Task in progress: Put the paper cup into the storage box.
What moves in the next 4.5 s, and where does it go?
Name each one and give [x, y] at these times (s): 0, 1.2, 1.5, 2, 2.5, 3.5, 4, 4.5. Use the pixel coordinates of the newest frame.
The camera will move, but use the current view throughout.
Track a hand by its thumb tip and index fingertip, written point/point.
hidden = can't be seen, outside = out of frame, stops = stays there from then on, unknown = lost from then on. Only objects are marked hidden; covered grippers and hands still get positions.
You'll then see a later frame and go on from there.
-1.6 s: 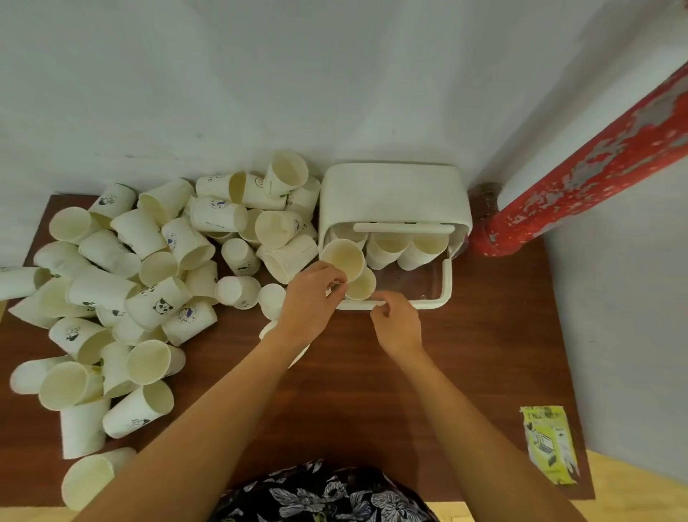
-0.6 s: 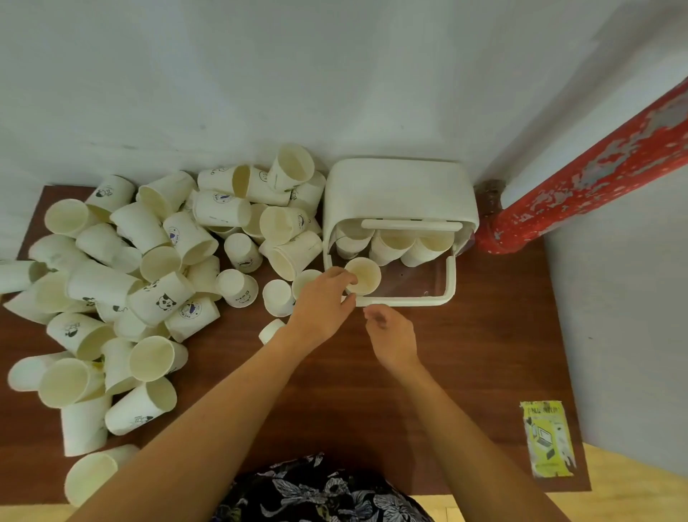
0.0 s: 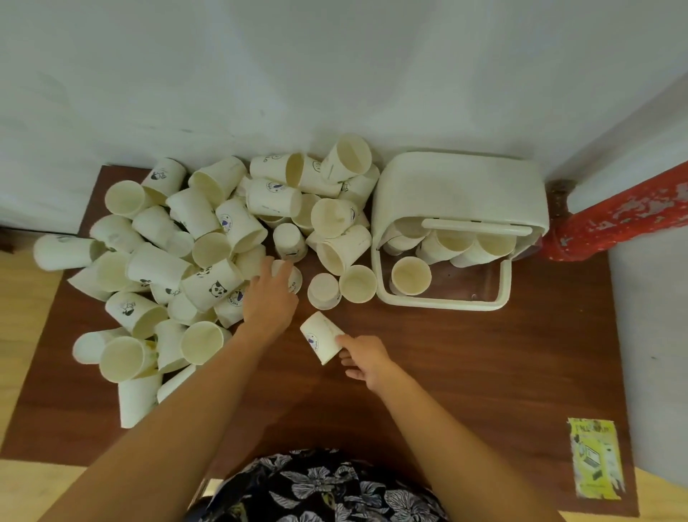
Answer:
paper cup with blue logo: [321, 337] [423, 272] [405, 278] [405, 278] hidden hidden hidden hidden
paper cup with black cartoon print: [288, 278] [306, 301] [367, 277] [423, 270] [413, 271] [413, 271] hidden hidden
white paper cup: [324, 291] [324, 291] [326, 290] [331, 289] [328, 292] [321, 310] [345, 272] [424, 265]
paper cup with green spots: [358, 283] [358, 283] [358, 283] [358, 283] [358, 283] [356, 291] [403, 281] [494, 262]
left hand: [289, 296]/[288, 266] [304, 305]/[282, 307] [360, 283]/[347, 273] [341, 300]/[333, 285] [330, 303]/[324, 275] [322, 311]/[320, 303] [348, 285]/[347, 276] [423, 287]/[425, 280]
right hand: [337, 338]/[342, 345] [423, 284]/[420, 271] [412, 276]/[405, 266] [427, 287]/[419, 281] [389, 305]/[381, 294] [376, 303]/[371, 289] [399, 298]/[398, 288] [488, 284]/[490, 270]

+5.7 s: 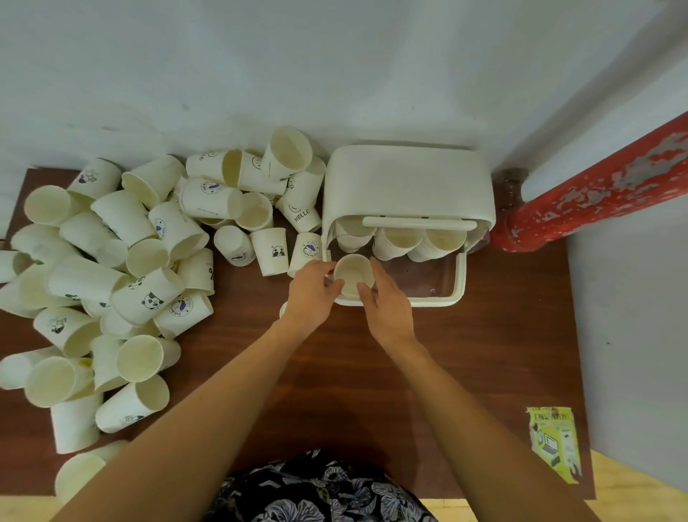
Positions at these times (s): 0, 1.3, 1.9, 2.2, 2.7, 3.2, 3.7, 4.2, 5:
white paper cup with small dark print: [284, 310] [303, 316] [301, 328] [305, 295] [363, 264] [355, 274] hidden hidden hidden
paper cup with panda print: [271, 251] [264, 247] [268, 246] [282, 276] [275, 291] [320, 256] [353, 274] stops
paper cup with blue logo: [306, 253] [306, 253] [306, 253] [306, 253] [306, 253] [306, 253] [306, 253] [306, 253] [302, 290]
paper cup with green leaf print: [286, 153] [286, 153] [286, 153] [286, 153] [286, 153] [286, 153] [286, 153] [286, 153] [274, 256]
left hand: [342, 279]/[341, 265] [275, 277]/[272, 245] [277, 274]/[273, 237] [280, 284]/[275, 262] [278, 291]/[276, 290] [319, 278]/[320, 274] [353, 294]/[353, 292] [316, 272]/[318, 267] [270, 292]/[274, 265]
right hand: [359, 282]/[370, 257] [315, 345]/[327, 310] [307, 331]/[314, 310] [322, 317]/[324, 309] [373, 285]/[371, 281] [367, 297]/[362, 279] [379, 288]/[384, 254] [362, 287]/[353, 277] [315, 317]/[309, 294]

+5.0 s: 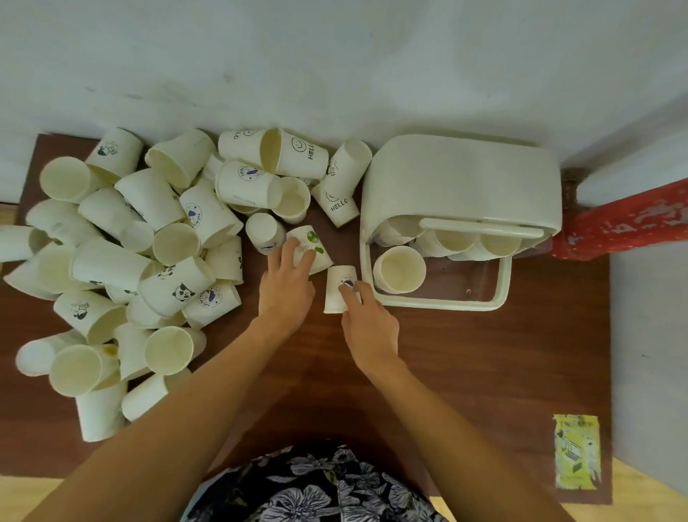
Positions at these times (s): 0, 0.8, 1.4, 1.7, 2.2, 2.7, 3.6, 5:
paper cup with blue logo: [341, 288] [420, 272] [405, 291] hidden hidden hidden hidden hidden
paper cup with green leaf print: [310, 249] [350, 272] [422, 268] [411, 275] [403, 273] [400, 269] [400, 269] hidden
white paper cup: [112, 458] [112, 458] [112, 458] [112, 458] [112, 458] [112, 458] [129, 449] [432, 290]
white paper cup: [82, 369] [82, 369] [82, 369] [82, 369] [82, 369] [82, 369] [72, 372] [336, 299]
left hand: [303, 287]/[308, 258] [326, 258]/[332, 249] [398, 267]/[397, 255] [388, 274]/[390, 264] [377, 301]/[370, 292] [284, 356]/[282, 342] [60, 428]/[63, 390] [330, 336]/[331, 325]
right hand: [351, 316]/[345, 291] [441, 282]/[445, 267] [435, 300]/[431, 290] [437, 290]/[444, 263] [417, 300]/[421, 265] [373, 332]/[368, 308] [139, 489]/[112, 505] [434, 327]/[427, 318]

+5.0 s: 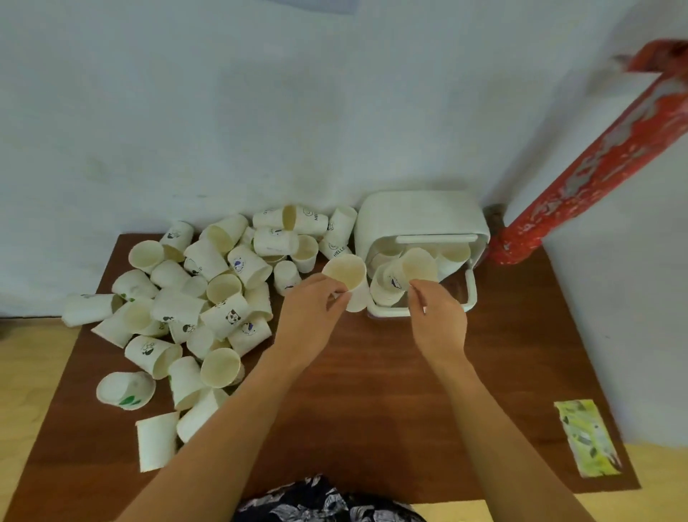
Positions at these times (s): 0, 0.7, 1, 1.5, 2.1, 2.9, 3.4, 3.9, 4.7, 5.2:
white paper cup: [347, 278] [389, 258] [388, 261] [400, 271] [392, 279] [379, 284] [379, 284] [379, 284] hidden hidden
white paper cup: [157, 441] [157, 441] [157, 441] [157, 441] [157, 441] [158, 441] [165, 434] [200, 342] [382, 252] [392, 257]
white paper cup with small dark print: [200, 414] [200, 414] [200, 414] [200, 414] [200, 414] [202, 415] [203, 430] [272, 348] [399, 265] [401, 272]
left hand: [347, 292]/[346, 291] [392, 274]/[391, 273] [395, 279]/[395, 278] [403, 284]/[398, 273] [343, 318]/[344, 313] [144, 427]/[148, 403] [144, 439]/[152, 432] [184, 362]/[193, 356] [390, 268]/[391, 265] [402, 271]/[402, 271]
right hand: [414, 289]/[410, 288] [391, 294]/[388, 294] [413, 293]/[411, 283] [419, 291]/[414, 279] [394, 291]/[393, 293] [206, 422]/[216, 401] [212, 429]/[203, 431] [274, 370]/[278, 352] [393, 283]/[391, 289] [394, 287]/[395, 297]

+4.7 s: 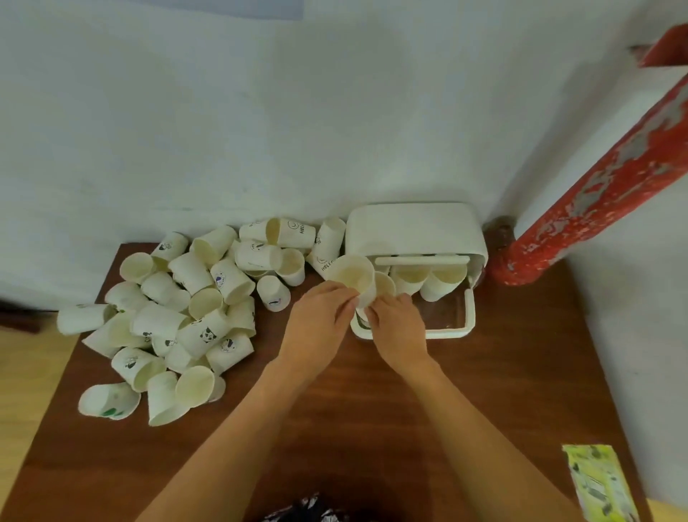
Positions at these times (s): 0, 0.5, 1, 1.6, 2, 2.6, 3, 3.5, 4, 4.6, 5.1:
white paper cup: [351, 278] [366, 283] [375, 281] [371, 301] [375, 300] [375, 304] [375, 304] [375, 304] [375, 304] hidden hidden
white paper cup with small dark print: [381, 287] [385, 294] [384, 305] hidden hidden hidden hidden hidden hidden hidden hidden
paper cup with green spots: [109, 400] [109, 400] [109, 400] [109, 400] [109, 400] [109, 400] [119, 392] [121, 406] [143, 355] [273, 322] [335, 292]
white paper cup: [199, 386] [199, 386] [199, 386] [199, 386] [199, 386] [199, 386] [198, 385] [189, 409] [169, 367] [349, 324] [379, 291]
left hand: [353, 299]/[357, 295] [369, 301]/[372, 300] [377, 299]/[379, 301] [374, 315]/[375, 325] [379, 314]/[380, 317] [221, 368]/[228, 360] [95, 401]/[98, 386] [95, 411]/[74, 395] [99, 386]/[91, 340] [251, 336]/[259, 335] [325, 306]/[331, 300]
right hand: [370, 308]/[371, 313] [374, 310]/[376, 321] [380, 322]/[394, 293] [366, 323]/[380, 294] [372, 321]/[383, 298] [256, 376]/[251, 364] [199, 417]/[192, 395] [185, 425]/[188, 417] [164, 376]/[165, 370] [347, 346]/[350, 330] [378, 308]/[375, 314]

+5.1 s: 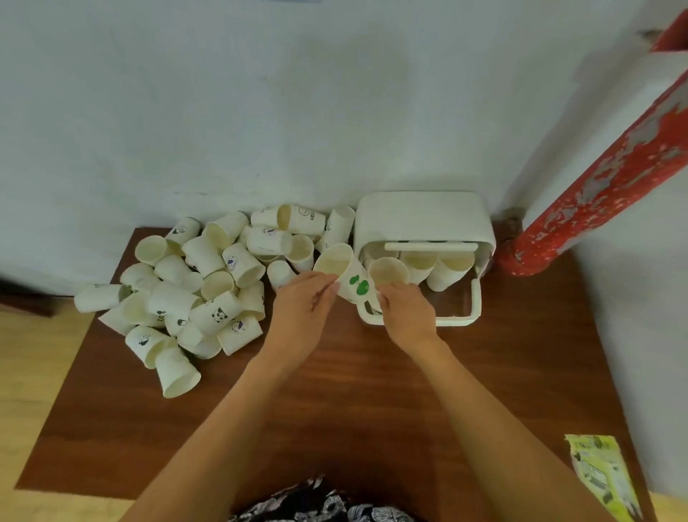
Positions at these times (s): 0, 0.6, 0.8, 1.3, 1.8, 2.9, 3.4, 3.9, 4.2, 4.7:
paper cup with green spots: [345, 273] [375, 267] [389, 268] [385, 277] [384, 283] stops
white paper cup: [387, 276] [397, 283] [386, 301] hidden hidden hidden hidden hidden hidden hidden
paper cup with green leaf print: [176, 371] [176, 371] [176, 371] [176, 371] [176, 371] [176, 371] [176, 370] [174, 374] [174, 360] [304, 317]
paper cup with panda print: [149, 346] [149, 346] [149, 346] [149, 346] [149, 346] [151, 343] [159, 348] [155, 371] [154, 361] [213, 303]
left hand: [336, 283]/[341, 279] [372, 279]/[375, 276] [379, 278]/[382, 276] [389, 290]/[387, 295] [390, 295]/[383, 308] [121, 369]/[137, 359] [121, 373]/[152, 352] [111, 382]/[135, 358] [118, 371]/[122, 367] [181, 322]/[191, 315]
right hand: [385, 292]/[383, 298] [386, 302]/[391, 309] [397, 308]/[396, 294] [407, 306]/[417, 275] [393, 304]/[401, 277] [173, 387]/[177, 386] [172, 387]/[177, 384] [167, 382]/[180, 373] [170, 368]/[172, 362] [300, 335]/[311, 321]

